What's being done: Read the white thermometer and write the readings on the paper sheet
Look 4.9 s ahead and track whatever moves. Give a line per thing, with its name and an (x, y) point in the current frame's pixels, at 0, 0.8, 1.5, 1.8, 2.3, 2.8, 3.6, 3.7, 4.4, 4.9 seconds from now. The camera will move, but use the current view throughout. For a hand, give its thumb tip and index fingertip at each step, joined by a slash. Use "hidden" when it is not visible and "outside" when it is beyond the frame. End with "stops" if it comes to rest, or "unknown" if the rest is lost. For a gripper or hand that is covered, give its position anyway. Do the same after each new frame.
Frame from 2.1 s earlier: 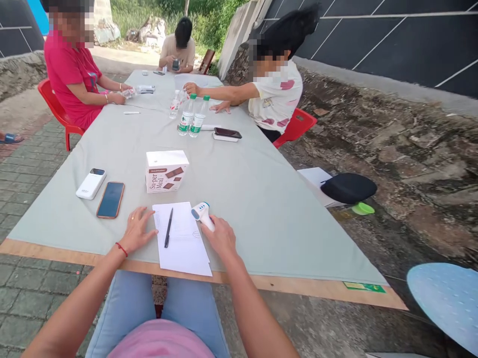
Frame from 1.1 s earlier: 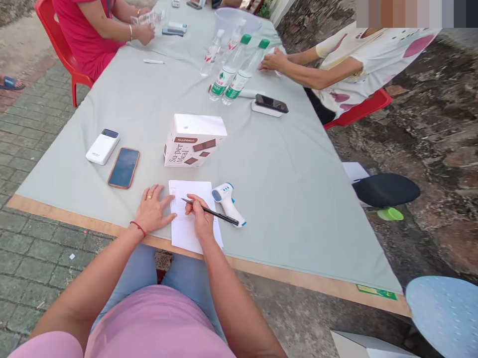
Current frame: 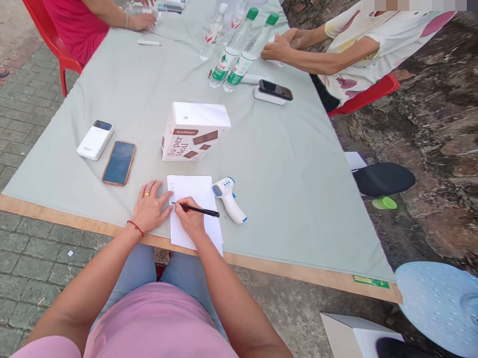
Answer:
white infrared thermometer: (229, 200) (229, 200) (229, 200) (229, 200) (229, 200) (229, 200) (229, 200) (229, 200) (222, 190) (234, 178)
black pen: (196, 209) (196, 209) (197, 209) (197, 209) (199, 208) (198, 208) (204, 213) (201, 215) (211, 229) (211, 229)
right hand: (177, 205)/(177, 207) (177, 205)/(178, 208) (177, 204)/(178, 207) (177, 204)/(178, 207) (179, 204)/(179, 207) (179, 205)/(179, 207) (185, 201)/(182, 200) (186, 200)/(183, 198) (216, 198)/(227, 188) (221, 187)/(216, 190)

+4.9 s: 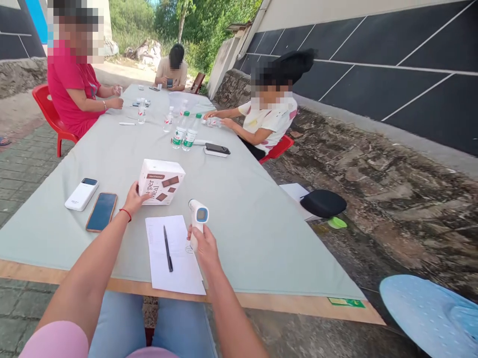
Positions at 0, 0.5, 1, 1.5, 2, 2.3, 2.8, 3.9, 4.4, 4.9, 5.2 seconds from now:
white infrared thermometer: (198, 219) (165, 226) (156, 223) (158, 223) (158, 223) (181, 231) (216, 230) (201, 238) stops
black pen: (167, 249) (167, 249) (167, 249) (167, 249) (167, 249) (167, 249) (167, 249) (171, 250) (183, 257) (182, 254) (179, 254)
white Super Meal box: (161, 183) (142, 214) (144, 214) (145, 214) (144, 214) (144, 214) (165, 176) (168, 183) stops
left hand: (153, 194)/(146, 184) (132, 223)/(130, 213) (134, 223)/(133, 216) (134, 223)/(134, 216) (135, 223)/(134, 215) (132, 219)/(130, 210) (156, 185)/(149, 177) (157, 256)/(151, 232) (158, 258)/(155, 237) (155, 250)/(155, 237) (155, 251)/(156, 238)
right hand: (192, 226)/(190, 230) (164, 234)/(162, 246) (154, 230)/(153, 236) (154, 230)/(154, 238) (155, 230)/(155, 240) (177, 240)/(169, 247) (208, 242)/(198, 250) (168, 243)/(167, 234) (167, 246)/(165, 242) (161, 250)/(159, 250) (160, 251)/(158, 252)

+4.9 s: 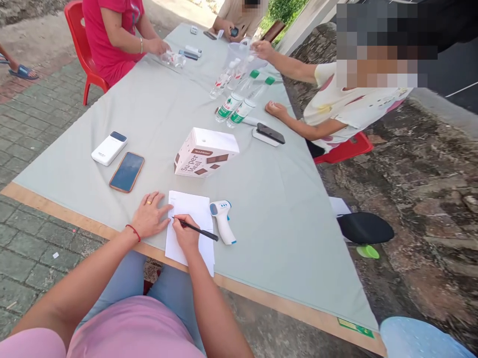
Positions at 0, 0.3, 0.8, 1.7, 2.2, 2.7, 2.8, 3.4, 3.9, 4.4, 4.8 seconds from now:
white infrared thermometer: (223, 220) (223, 220) (223, 220) (223, 220) (223, 220) (223, 220) (223, 220) (223, 220) (218, 210) (220, 209) (214, 214)
black pen: (196, 229) (192, 228) (190, 228) (190, 227) (191, 227) (192, 227) (191, 227) (186, 234) (190, 243) stops
white Super Meal box: (205, 153) (205, 153) (205, 153) (205, 153) (205, 153) (205, 153) (205, 153) (205, 153) (205, 153) (191, 161) (174, 170)
left hand: (169, 219)/(171, 206) (169, 219)/(172, 207) (169, 220)/(172, 207) (169, 220)/(172, 207) (169, 220)/(172, 207) (169, 220)/(172, 207) (169, 220)/(172, 207) (168, 220)/(172, 207) (170, 193)/(167, 177) unknown
right hand: (176, 220)/(173, 219) (174, 221)/(171, 220) (174, 221)/(171, 221) (175, 221)/(172, 221) (176, 221)/(173, 220) (177, 221)/(174, 221) (177, 221)/(174, 221) (191, 218)/(185, 211) (211, 218)/(221, 208) (214, 219)/(215, 213) (203, 224)/(197, 222)

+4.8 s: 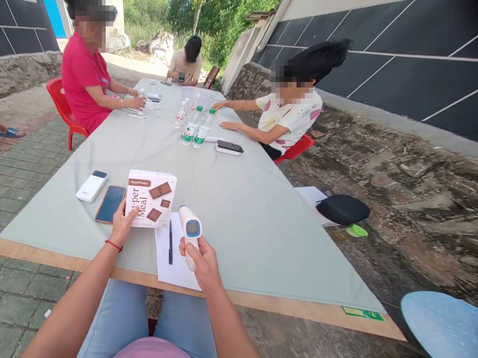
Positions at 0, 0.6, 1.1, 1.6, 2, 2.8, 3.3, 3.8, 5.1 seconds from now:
white infrared thermometer: (190, 231) (167, 217) (168, 217) (169, 217) (182, 225) (204, 226) (204, 221) (204, 230) (204, 230)
black pen: (170, 243) (170, 243) (170, 243) (170, 243) (170, 243) (170, 243) (170, 243) (180, 242) (183, 252)
white Super Meal box: (150, 199) (151, 210) (152, 210) (152, 209) (151, 210) (172, 170) stops
left hand: (138, 206)/(135, 200) (142, 217)/(140, 208) (143, 217)/(140, 208) (142, 217)/(140, 209) (140, 217)/(139, 209) (158, 189)/(149, 176) (161, 252)/(158, 228) (163, 251)/(162, 230) (162, 248)/(162, 231)
right hand: (186, 242)/(182, 242) (164, 225)/(165, 235) (164, 224)/(166, 235) (164, 226)/(166, 237) (178, 236)/(175, 238) (201, 238)/(201, 229) (186, 232)/(190, 228) (180, 238)/(180, 229) (166, 245)/(165, 247)

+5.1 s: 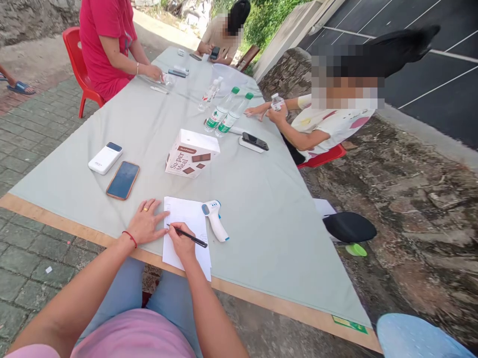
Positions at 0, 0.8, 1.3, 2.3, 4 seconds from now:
black pen: (188, 236) (189, 235) (189, 235) (190, 235) (180, 220)
right hand: (172, 227)/(170, 228) (173, 227)/(171, 229) (173, 228)/(172, 229) (175, 227)/(173, 230) (206, 218)/(208, 215)

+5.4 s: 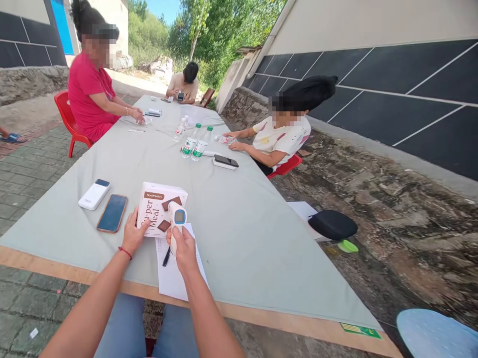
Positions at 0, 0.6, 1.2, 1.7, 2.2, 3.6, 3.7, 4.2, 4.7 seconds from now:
white infrared thermometer: (177, 220) (178, 222) (282, 248) (267, 242) (202, 232) (204, 242) stops
black pen: (167, 257) (167, 257) (167, 257) (167, 257) (167, 257) (185, 258) (184, 258) (181, 258) (187, 257)
white Super Meal box: (161, 210) (162, 210) (172, 185) (178, 187) stops
left hand: (148, 220)/(140, 206) (148, 221)/(140, 206) (165, 198)/(156, 187) (157, 207)/(150, 193) (160, 260)/(161, 241) (161, 257)/(162, 242) (160, 257)/(162, 242) (160, 257)/(162, 243) (163, 260)/(163, 243)
right hand: (173, 226)/(170, 235) (176, 229)/(173, 238) (248, 264)/(233, 263) (240, 256)/(231, 242) (200, 241)/(205, 238) (168, 255)/(168, 256) (167, 255)/(168, 257) (165, 256)/(166, 258) (170, 253)/(169, 254)

